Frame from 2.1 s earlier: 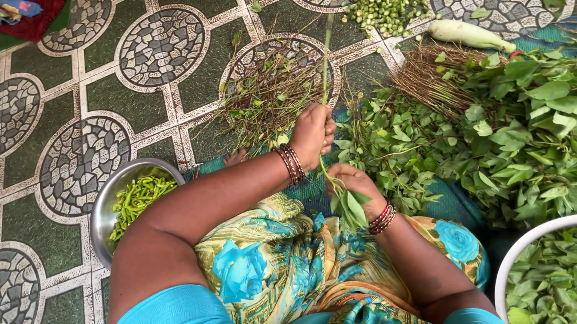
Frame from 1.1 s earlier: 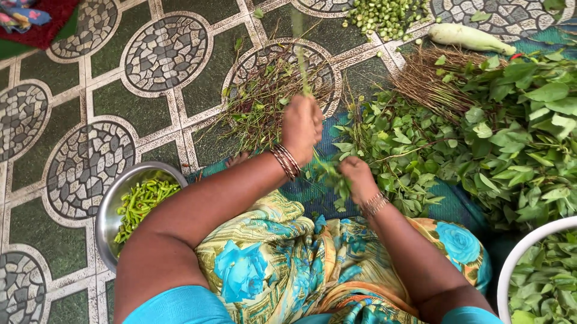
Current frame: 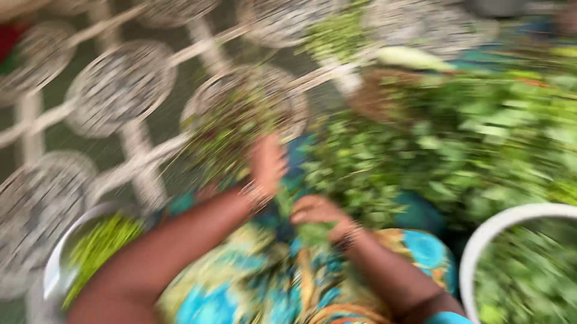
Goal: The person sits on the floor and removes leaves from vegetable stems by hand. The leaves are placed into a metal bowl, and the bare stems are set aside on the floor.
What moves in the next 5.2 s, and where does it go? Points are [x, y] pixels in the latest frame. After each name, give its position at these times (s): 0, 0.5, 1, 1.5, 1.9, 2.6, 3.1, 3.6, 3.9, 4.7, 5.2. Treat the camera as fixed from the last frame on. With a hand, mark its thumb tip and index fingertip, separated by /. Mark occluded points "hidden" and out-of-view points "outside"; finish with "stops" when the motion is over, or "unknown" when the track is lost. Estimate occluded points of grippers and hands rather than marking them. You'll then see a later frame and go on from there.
long green leafy stem: [269, 135] [305, 141] [235, 108] hidden hidden hidden hidden hidden hidden hidden hidden
handful of green leaves: [315, 232] [306, 256] [363, 234] hidden hidden hidden hidden hidden hidden hidden hidden
left hand: [275, 133]/[280, 139] [301, 164]/[300, 170] [244, 130]/[241, 137] [222, 172]/[212, 155] [241, 188]/[233, 180] [253, 215]/[265, 192] [275, 215]/[271, 216] [220, 193]/[216, 184] [242, 221]/[238, 210] [240, 224]/[245, 212] [260, 211]/[257, 206]
right hand: [299, 223]/[291, 215] [292, 241]/[294, 236] [422, 208]/[388, 203] [385, 211]/[389, 209] [363, 181]/[361, 179] [272, 208]/[270, 205] [282, 213]/[278, 210] [334, 159]/[338, 156] [291, 200]/[284, 197] [327, 168]/[328, 166] [330, 154]/[328, 151]

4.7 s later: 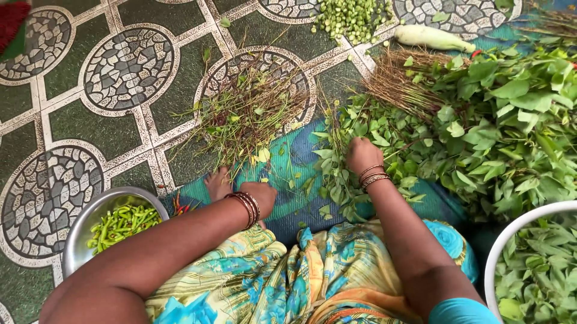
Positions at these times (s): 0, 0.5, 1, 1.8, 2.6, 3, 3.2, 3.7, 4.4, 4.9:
small leafy sprig: [307, 186] [307, 186] [313, 177] [357, 149] hidden hidden hidden hidden hidden hidden
thin green leafy stem: hidden hidden hidden hidden hidden hidden hidden [379, 140] [312, 180] [305, 180]
left hand: [262, 210]/[266, 197] [282, 198]/[279, 192] [314, 157]/[315, 161] [261, 162]/[246, 148] [285, 213]/[282, 200] [285, 213]/[282, 200] [286, 212]/[282, 199] [289, 209]/[287, 198] [308, 155]/[308, 160] [298, 145]/[294, 152]
right hand: [350, 149]/[351, 146] [354, 135]/[352, 132] [318, 171]/[316, 178] [360, 143]/[355, 143] [385, 142]/[381, 139] [361, 153]/[364, 151] [363, 157]/[366, 155] [385, 134]/[383, 133] [315, 175]/[314, 189] [307, 182]/[307, 194]

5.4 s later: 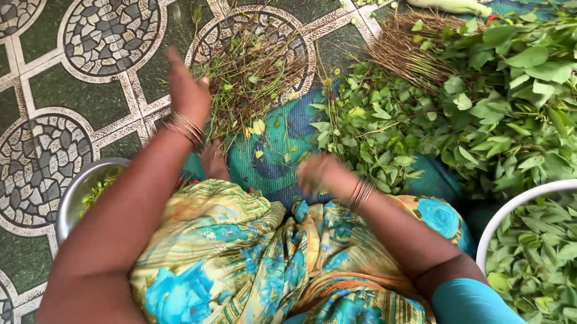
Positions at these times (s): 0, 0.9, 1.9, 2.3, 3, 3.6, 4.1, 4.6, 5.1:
slender green sprig: hidden hidden [309, 173] [296, 178] [276, 160] [279, 154] [268, 157] hidden hidden
reddish-brown branched leafy stem: hidden hidden hidden hidden [312, 140] [315, 142] [307, 145] [297, 152] [279, 128]
left hand: [212, 79]/[200, 67] [281, 179]/[281, 168] [296, 135]/[295, 146] [294, 138]/[290, 146] [283, 133]/[278, 136] [286, 138]/[283, 142] [296, 134]/[292, 133] [304, 147]/[299, 148] [284, 123]/[277, 122]
right hand: [304, 173]/[304, 182] [343, 124]/[347, 123] [303, 146]/[304, 147] [295, 152]/[293, 158] [256, 265]/[257, 271] [319, 151]/[321, 146] [311, 153]/[312, 155] [307, 164]/[307, 166] [306, 160]/[303, 169]

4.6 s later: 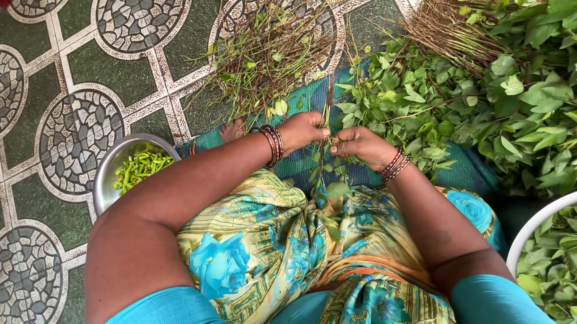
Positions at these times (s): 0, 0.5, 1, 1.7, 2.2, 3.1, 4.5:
reddish-brown branched leafy stem: [325, 137] [307, 111] [311, 104] [328, 119] [326, 128] [329, 133] [314, 119]
bunch of small green leaves: hidden [341, 166] [345, 182] [340, 145] hidden hidden [341, 169]
left hand: [331, 132]/[327, 133] [312, 106]/[306, 105] [311, 104]/[307, 99] [325, 123]/[322, 121] [321, 122]/[321, 119] [324, 135]/[327, 129] [317, 104]/[310, 104]
right hand: [333, 149]/[334, 151] [332, 145]/[330, 154] [328, 176]/[332, 186] [325, 150]/[330, 145] [326, 152]/[328, 156] [323, 168]/[322, 171] [325, 157]/[322, 158]

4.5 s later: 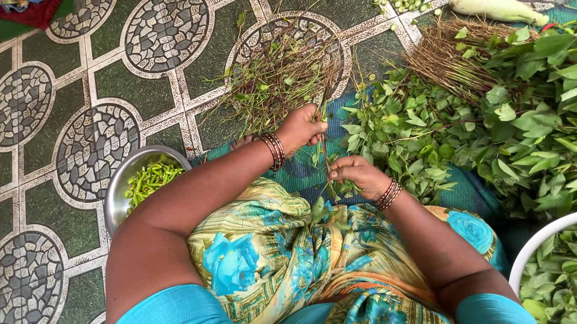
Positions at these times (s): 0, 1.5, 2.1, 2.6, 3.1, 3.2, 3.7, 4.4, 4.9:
reddish-brown branched leafy stem: [324, 140] [285, 97] [286, 92] [303, 100] [218, 5] hidden hidden hidden hidden
bunch of small green leaves: [347, 188] [341, 183] [335, 186] [343, 187] [332, 195] [334, 192] [515, 159] hidden hidden
left hand: [326, 126]/[320, 125] [285, 85]/[281, 89] [287, 88]/[283, 91] [309, 99]/[307, 100] [229, 14]/[208, 5] [241, 28]/[215, 15] [297, 159]/[290, 148] [314, 168]/[310, 155] [310, 164]/[309, 154]
right hand: [332, 175]/[329, 177] [341, 166]/[335, 172] [327, 178]/[322, 181] [336, 168]/[330, 168] [327, 180]/[324, 182] [331, 177]/[328, 177] [525, 150]/[515, 153] [465, 161]/[467, 154] [435, 113]/[434, 109]

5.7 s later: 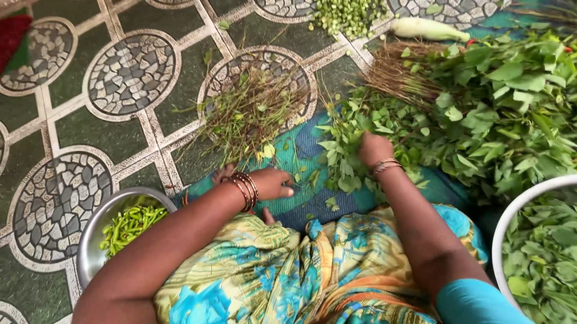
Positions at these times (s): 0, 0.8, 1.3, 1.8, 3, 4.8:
long tan leafy stem: hidden [375, 119] [291, 127] [316, 154] [309, 150] [280, 126]
left hand: [291, 195]/[289, 186] [299, 174]/[297, 167] [299, 134]/[298, 137] [317, 162]/[311, 167] [308, 150]/[313, 154] [275, 105]/[279, 108]
right hand: [363, 144]/[365, 139] [395, 132]/[399, 117] [345, 172]/[337, 158] [311, 183]/[303, 173] [309, 189]/[313, 190] unknown

